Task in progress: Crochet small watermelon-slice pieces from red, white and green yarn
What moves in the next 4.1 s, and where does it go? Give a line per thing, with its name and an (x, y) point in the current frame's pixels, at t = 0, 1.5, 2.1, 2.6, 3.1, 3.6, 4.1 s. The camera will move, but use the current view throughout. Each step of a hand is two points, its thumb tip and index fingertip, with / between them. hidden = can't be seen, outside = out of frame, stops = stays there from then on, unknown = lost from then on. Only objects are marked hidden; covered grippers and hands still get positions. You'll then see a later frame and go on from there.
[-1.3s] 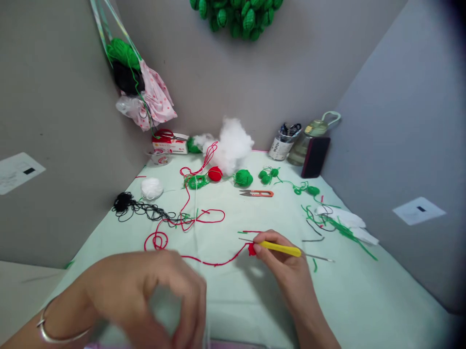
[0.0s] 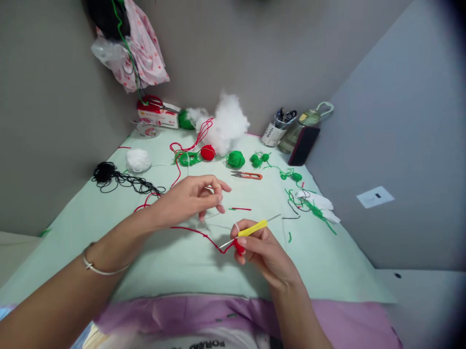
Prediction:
yellow-handled crochet hook: (253, 229) (257, 232) (250, 232) (273, 242) (273, 287) (277, 250) (283, 247)
small red crochet piece: (239, 247) (241, 250) (228, 247) (237, 233) (247, 236) (237, 232) (233, 231)
white yarn strand: (227, 218) (204, 201) (233, 216) (232, 211) (240, 215) (229, 209) (231, 213)
red yarn strand: (193, 231) (176, 227) stops
left hand: (227, 197)/(217, 203) (237, 224)/(239, 236) (236, 212)/(235, 213) (238, 219)/(237, 202) (247, 235)/(248, 208) (242, 227)/(238, 202) (238, 223)/(242, 207)
right hand: (234, 239)/(232, 236) (238, 242)/(234, 241) (227, 240)/(225, 236) (242, 231)/(239, 230) (251, 244)/(247, 236) (245, 235)/(241, 227) (256, 234)/(250, 227)

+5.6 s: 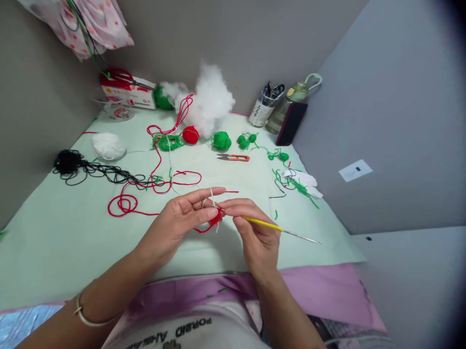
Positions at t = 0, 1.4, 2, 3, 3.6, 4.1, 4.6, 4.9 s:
yellow-handled crochet hook: (264, 224) (264, 213) (255, 216) (256, 202) (274, 233) (270, 226) (269, 207) (270, 211)
white yarn strand: (212, 196) (215, 198) (212, 196) (205, 194) (202, 194) (205, 192) (212, 195) (208, 194)
left hand: (221, 207)/(226, 190) (224, 209)/(223, 192) (222, 209)/(221, 192) (217, 210)/(216, 187) (216, 212)/(215, 189) (222, 211)/(218, 187) (218, 207)/(226, 190) (220, 211)/(222, 186)
right hand: (235, 215)/(225, 214) (241, 206)/(232, 205) (223, 208)/(223, 206) (241, 200)/(230, 204) (240, 220)/(226, 217) (240, 216)/(227, 215) (249, 206)/(238, 210) (243, 209)/(231, 212)

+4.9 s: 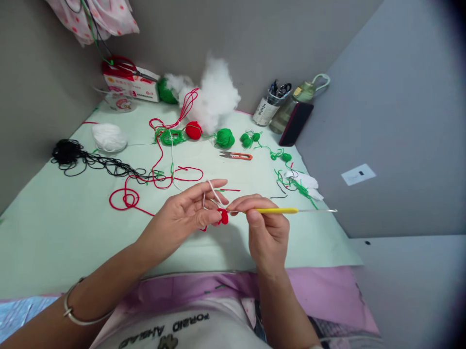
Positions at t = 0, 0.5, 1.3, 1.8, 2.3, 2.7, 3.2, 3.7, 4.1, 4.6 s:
yellow-handled crochet hook: (277, 211) (265, 214) (249, 257) (265, 250) (265, 221) (272, 217) (263, 205) (279, 218) (256, 266) (268, 253)
small red crochet piece: (224, 216) (220, 219) (219, 208) (217, 218) (218, 217) (210, 211) (218, 216) stops
left hand: (226, 209)/(227, 183) (223, 210)/(225, 192) (223, 207)/(220, 187) (222, 209)/(227, 192) (222, 209)/(223, 185) (219, 205)/(224, 192) (222, 211)/(224, 194) (217, 210)/(223, 195) (224, 211)/(224, 190) (219, 205)/(222, 191)
right hand: (249, 209)/(237, 211) (236, 215)/(223, 217) (224, 225)/(216, 210) (232, 225)/(224, 216) (235, 213)/(227, 212) (242, 210)/(234, 206) (247, 203)/(237, 205) (251, 215)/(238, 213) (233, 229)/(222, 220) (236, 228)/(226, 219)

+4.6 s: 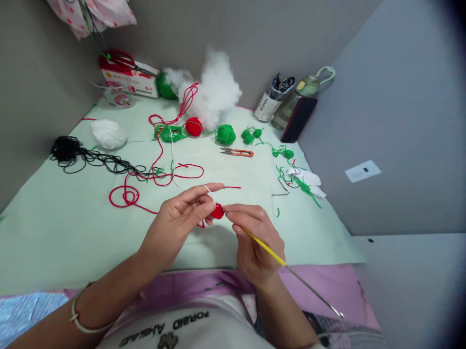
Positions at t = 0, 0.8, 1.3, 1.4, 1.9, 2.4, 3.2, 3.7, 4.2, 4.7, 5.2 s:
yellow-handled crochet hook: (269, 251) (278, 218) (278, 236) (277, 237) (276, 232) (268, 237) (258, 233) (259, 228) (249, 247) (265, 216) (262, 209)
small red crochet piece: (217, 211) (221, 219) (217, 208) (217, 207) (221, 203) (220, 204) (223, 195) (218, 202) (213, 222) (221, 216) (216, 215)
left hand: (218, 202)/(221, 188) (216, 195)/(224, 194) (213, 189)/(215, 187) (214, 188)/(216, 186) (220, 210)/(219, 178) (221, 206)/(216, 180) (221, 200)/(216, 180) (220, 200)/(214, 182) (223, 208)/(224, 190) (225, 212)/(224, 188) (220, 207)/(221, 187)
right hand: (235, 226)/(224, 217) (251, 215)/(238, 216) (239, 219)/(227, 215) (239, 219)/(227, 214) (241, 216)/(230, 212) (235, 216)/(226, 210) (232, 210)/(222, 201) (233, 211)/(225, 204) (227, 221)/(216, 211) (235, 211)/(224, 209) (241, 204)/(230, 204)

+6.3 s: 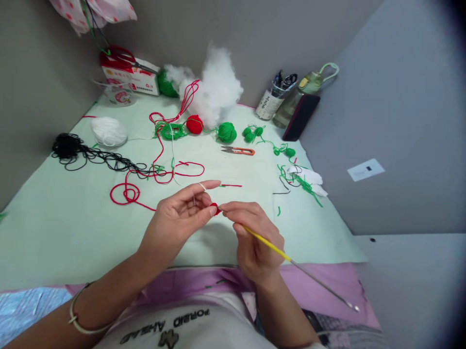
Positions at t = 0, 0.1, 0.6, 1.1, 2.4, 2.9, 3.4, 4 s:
yellow-handled crochet hook: (269, 244) (254, 258) (262, 217) (272, 206) (267, 214) (275, 207) (269, 201) (233, 255)
left hand: (221, 206)/(220, 184) (222, 207)/(219, 182) (223, 206)/(224, 184) (220, 201)/(225, 188) (223, 204)/(225, 185) (220, 202)/(224, 190) (220, 208)/(227, 191) (223, 208)/(224, 188)
right hand: (235, 225)/(221, 218) (227, 224)/(213, 216) (236, 206)/(225, 205) (245, 202)/(235, 202) (242, 205)/(230, 206) (247, 204)/(233, 203) (252, 201)/(238, 204) (226, 220)/(214, 210)

